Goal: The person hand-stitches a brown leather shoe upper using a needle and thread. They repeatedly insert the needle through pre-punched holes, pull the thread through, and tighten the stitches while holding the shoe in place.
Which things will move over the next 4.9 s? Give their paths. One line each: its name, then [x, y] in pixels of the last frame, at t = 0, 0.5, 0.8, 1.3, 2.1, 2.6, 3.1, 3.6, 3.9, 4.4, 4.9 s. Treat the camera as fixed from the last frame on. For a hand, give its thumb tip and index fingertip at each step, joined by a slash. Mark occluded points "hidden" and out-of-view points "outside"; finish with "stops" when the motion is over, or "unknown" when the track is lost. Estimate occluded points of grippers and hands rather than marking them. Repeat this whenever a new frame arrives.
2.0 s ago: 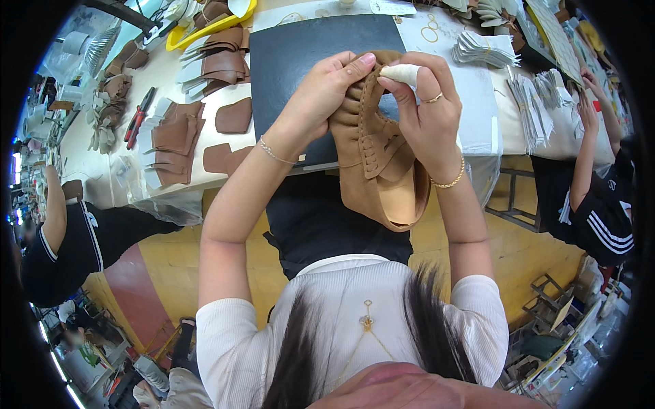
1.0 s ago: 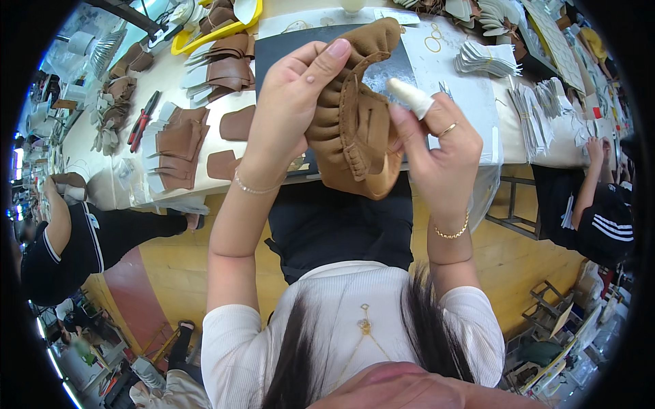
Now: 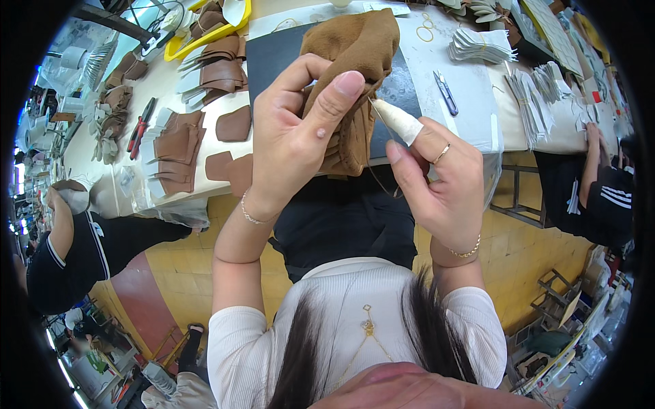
brown leather shoe upper: [353, 82] [400, 129] [409, 156] [416, 127] [409, 137] [409, 131] [411, 123] [403, 164] [401, 160] [406, 159] [407, 157]
sewing needle with thread: [372, 101] hidden hidden hidden [474, 187] [458, 181] [436, 166] [564, 118] [419, 213] [428, 214] [428, 213]
left hand: [357, 77]/[353, 84] [404, 207]/[426, 190] [426, 225]/[439, 216] [414, 200]/[445, 179] [433, 223]/[451, 209] [430, 208]/[442, 197] [414, 185]/[427, 175] [386, 232]/[404, 221] [388, 226]/[398, 222] [394, 223]/[404, 219] [391, 225]/[404, 216]
right hand: [391, 148]/[399, 151] [436, 217]/[433, 204] [441, 211]/[442, 200] [442, 189]/[445, 181] [477, 175]/[477, 170] [475, 161]/[478, 152] [443, 165]/[451, 159] [544, 136]/[533, 123] [458, 226]/[453, 211] [460, 237]/[463, 229] [452, 238]/[450, 222]

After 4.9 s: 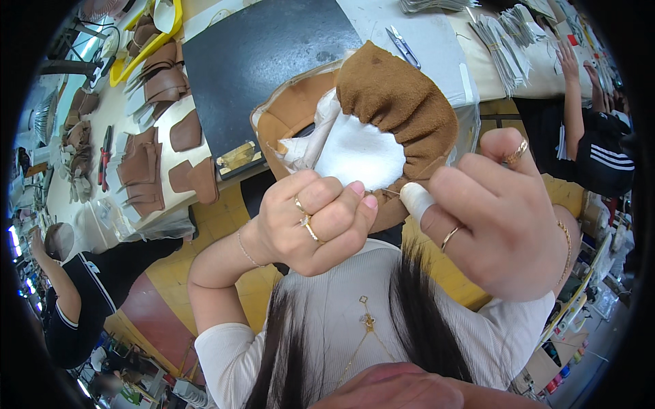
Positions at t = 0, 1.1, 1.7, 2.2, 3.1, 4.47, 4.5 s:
brown leather shoe upper: [358, 129] [360, 166] [364, 171] [366, 176] stops
left hand: [355, 210]/[366, 199] [341, 83]/[371, 82] [354, 88]/[374, 82] [353, 94]/[372, 89] [352, 95]/[373, 89] [363, 94]/[348, 112] [362, 94]/[348, 112]
right hand: [426, 217]/[419, 200] [362, 87]/[359, 85] [370, 89]/[373, 84] [350, 96]/[356, 88] [371, 82]/[368, 84] [372, 95]/[383, 101] [373, 94]/[384, 101]

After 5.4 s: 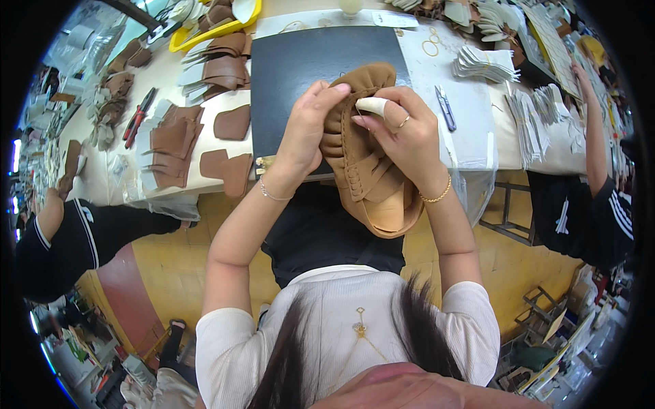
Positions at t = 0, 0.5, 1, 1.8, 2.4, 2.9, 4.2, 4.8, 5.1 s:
brown leather shoe upper: [366, 153] [353, 155] [337, 168] [327, 133] [338, 125] [302, 151] stops
sewing needle with thread: [355, 110] [356, 111] [459, 110] [438, 87] [395, 119] [342, 18] [298, 126] [299, 132] [300, 133]
left hand: [342, 80]/[339, 93] [338, 82]/[350, 89] [309, 92]/[323, 99] [262, 73]/[290, 64] [324, 76]/[325, 64] [333, 28]/[339, 35] [285, 130]/[293, 123] [286, 137]/[294, 128] [289, 138]/[293, 131]
right hand: [361, 117]/[367, 105] [353, 121]/[367, 111] [466, 92]/[466, 90] [445, 96]/[440, 93] [396, 117]/[402, 117] [360, 128]/[370, 123] [308, 145]/[314, 135] stops

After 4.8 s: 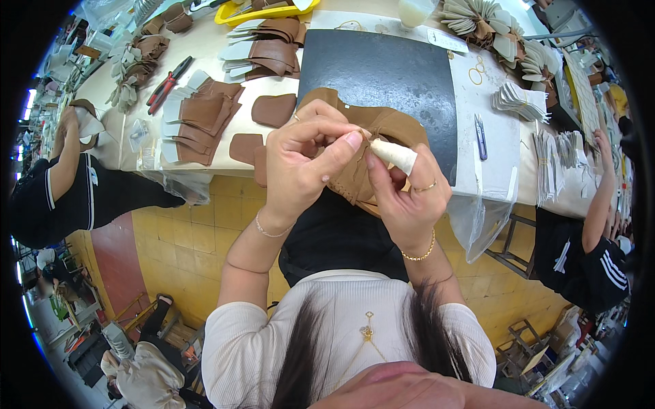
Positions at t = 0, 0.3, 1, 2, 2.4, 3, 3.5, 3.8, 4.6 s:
brown leather shoe upper: [360, 155] [360, 155] [360, 155] [360, 155] [360, 155] [360, 155] [359, 151] [366, 143] [380, 144]
sewing needle with thread: [365, 137] [366, 138] [367, 145] [347, 164] [341, 142] [344, 108] [335, 150] [327, 147] [340, 159]
left hand: [354, 139]/[362, 132] [356, 141]/[360, 134] [356, 144]/[364, 137] [345, 144]/[352, 142] [286, 103]/[299, 103] [283, 137]/[281, 124] [299, 125]/[322, 117] [299, 123]/[323, 116] [328, 155]/[330, 134]
right hand: [367, 154]/[378, 145] [368, 155]/[379, 146] [370, 163]/[385, 156] [359, 175]/[363, 166] [359, 154]/[360, 146] [346, 119]/[345, 116] [353, 165]/[351, 153] [349, 170]/[349, 159] [358, 182]/[361, 180]

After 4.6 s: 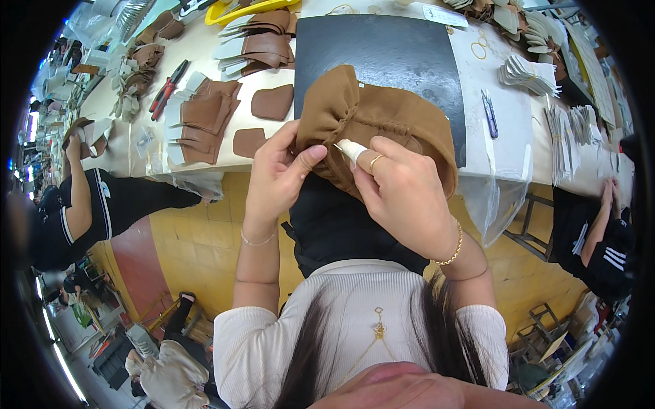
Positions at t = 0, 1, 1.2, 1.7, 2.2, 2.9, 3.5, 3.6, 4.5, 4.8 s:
brown leather shoe upper: [370, 128] [403, 139] [400, 136] [399, 137] [400, 135] [393, 143] [384, 175] [381, 182] [373, 208] [408, 178]
sewing needle with thread: [337, 146] [374, 124] [375, 116] [394, 83] [412, 53] [417, 52] [458, 45] [440, 60] hidden hidden
left hand: [323, 144]/[325, 122] [365, 90]/[379, 73] [372, 83]/[382, 68] [382, 86]/[380, 63] [399, 76]/[393, 72] [409, 71]/[404, 82] [422, 119]/[411, 134] [424, 122]/[413, 140] [422, 157]/[417, 173] [461, 164]/[436, 151]
right hand: [357, 169]/[361, 166] [392, 98]/[382, 89] [389, 92]/[381, 86] [399, 58]/[384, 60] [414, 44]/[406, 44] [420, 47]/[422, 52] [466, 46]/[453, 49] [467, 59]/[452, 65] [436, 161]/[449, 162] [494, 146]/[498, 150]

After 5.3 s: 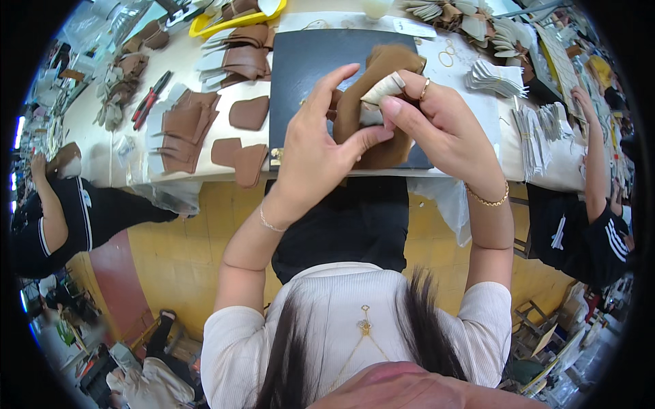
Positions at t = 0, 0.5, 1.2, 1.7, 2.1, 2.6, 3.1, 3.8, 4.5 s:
brown leather shoe upper: [374, 107] [326, 132] [326, 119] [347, 123] [342, 204] [332, 193] [335, 206] [335, 221] [340, 221]
sewing needle with thread: hidden [318, 104] [360, 100] [406, 98] [348, 152] [344, 143] [353, 155] [363, 176] [345, 173]
left hand: [385, 128]/[355, 71] [290, 107]/[298, 111] [277, 117]/[295, 109] [311, 109]/[322, 114] [323, 154]/[337, 162] [320, 139]/[330, 107] [333, 145]/[344, 121] [345, 157]/[356, 134] [350, 143]/[352, 118]
right hand: [384, 109]/[381, 108] [342, 94]/[341, 92] [367, 116]/[358, 95] [413, 109]/[421, 85] [380, 145]/[366, 135] [377, 137]/[364, 126] [390, 147]/[373, 138] [383, 171]/[380, 155] [393, 173]/[364, 168]

